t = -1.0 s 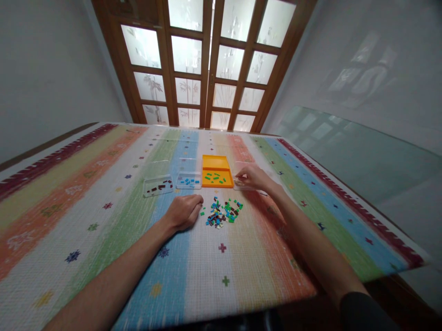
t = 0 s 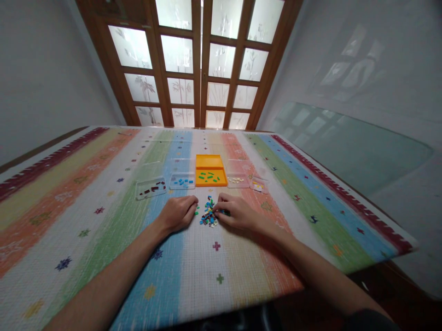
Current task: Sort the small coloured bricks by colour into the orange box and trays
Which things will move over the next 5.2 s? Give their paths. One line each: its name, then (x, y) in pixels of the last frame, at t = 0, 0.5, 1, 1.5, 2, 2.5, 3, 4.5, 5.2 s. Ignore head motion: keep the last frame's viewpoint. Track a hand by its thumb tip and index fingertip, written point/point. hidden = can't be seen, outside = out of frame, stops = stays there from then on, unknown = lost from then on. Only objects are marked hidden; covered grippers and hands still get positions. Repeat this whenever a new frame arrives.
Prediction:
small yellow brick: hidden hidden hidden hidden hidden hidden (213, 214) (260, 182) (260, 183)
right hand: (217, 215)/(211, 216) (216, 214)/(213, 216) (217, 214)/(213, 216) (214, 216)/(212, 217) (216, 215)/(213, 216) (218, 215)/(213, 217) (216, 215)/(213, 218) (262, 184)/(258, 185) (262, 184)/(258, 184)

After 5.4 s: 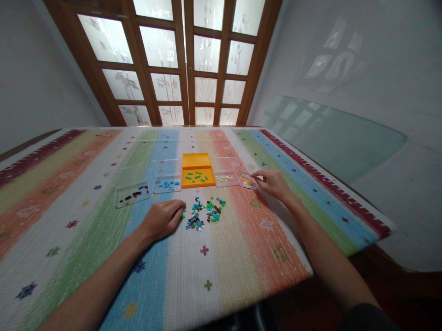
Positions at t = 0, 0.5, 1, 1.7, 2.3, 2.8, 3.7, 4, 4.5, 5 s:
small yellow brick: hidden hidden hidden hidden hidden (199, 209) (214, 187) (247, 177) (245, 179) hidden
right hand: (255, 179)/(249, 180) (216, 203)/(211, 205) (201, 213)/(197, 215) (203, 213)/(202, 214) (202, 213)/(201, 215) (201, 212)/(201, 213) (221, 191)/(216, 191) (247, 177)/(247, 178) (249, 182)/(246, 182) (247, 177)/(241, 177)

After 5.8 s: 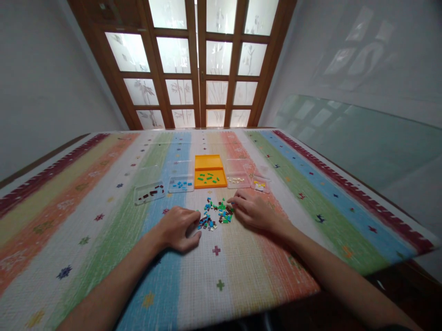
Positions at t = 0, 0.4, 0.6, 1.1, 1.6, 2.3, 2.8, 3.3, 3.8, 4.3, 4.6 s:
small blue brick: hidden hidden (201, 223) (197, 217) (175, 183) (184, 182) hidden hidden hidden hidden hidden
small blue brick: hidden hidden hidden hidden hidden hidden hidden (200, 221) (195, 208) (183, 182) (187, 184)
left hand: (199, 233)/(196, 231) (200, 229)/(200, 226) (200, 227)/(200, 227) (197, 218)/(197, 221) (178, 184)/(174, 182) (186, 184)/(187, 185) (181, 179)/(182, 180) (201, 224)/(200, 226) (193, 209)/(193, 213) (184, 183)/(184, 186) (186, 183)/(187, 186)

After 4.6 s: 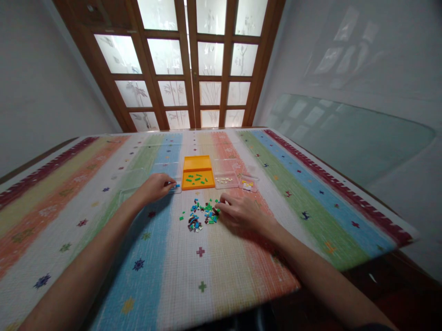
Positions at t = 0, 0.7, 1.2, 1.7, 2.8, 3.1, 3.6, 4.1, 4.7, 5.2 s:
small blue brick: hidden (190, 213) (189, 210) (169, 184) hidden hidden hidden hidden hidden hidden
small blue brick: hidden hidden hidden hidden hidden hidden (194, 208) (193, 211) (168, 185) (169, 183)
left hand: (174, 185)/(176, 188) (188, 215)/(191, 217) (189, 212)/(189, 216) (169, 187)/(170, 190) (190, 210)/(193, 212) (192, 213)/(194, 211) (194, 211)/(194, 211) (194, 214)/(192, 216) (169, 184)/(170, 187) (170, 181)/(171, 185)

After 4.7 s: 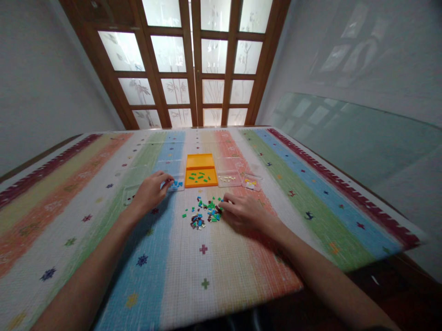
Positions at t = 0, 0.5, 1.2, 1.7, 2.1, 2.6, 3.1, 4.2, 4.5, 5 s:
small dark brown brick: hidden hidden hidden hidden hidden (196, 218) (186, 209) (148, 185) (146, 184) hidden
left hand: (173, 182)/(173, 184) (173, 178)/(174, 182) (192, 229)/(194, 225) (191, 223)/(194, 225) (192, 220)/(193, 223) (193, 220)/(199, 220) (181, 210)/(187, 212) (146, 188)/(153, 188) (144, 186)/(151, 184) (150, 185)/(150, 182)

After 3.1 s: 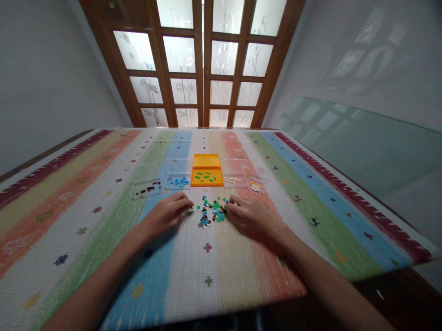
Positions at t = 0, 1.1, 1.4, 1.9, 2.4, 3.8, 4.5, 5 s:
small dark brown brick: (192, 207) (155, 182) (154, 181) hidden hidden hidden hidden hidden
small dark brown brick: hidden hidden hidden hidden hidden (190, 222) (144, 183) (143, 185)
left hand: (187, 208)/(193, 209) (154, 184)/(160, 185) (152, 182)/(158, 181) (157, 182)/(157, 179) (164, 181)/(166, 180) (190, 224)/(189, 226) (143, 184)/(144, 186) (144, 186)/(146, 187)

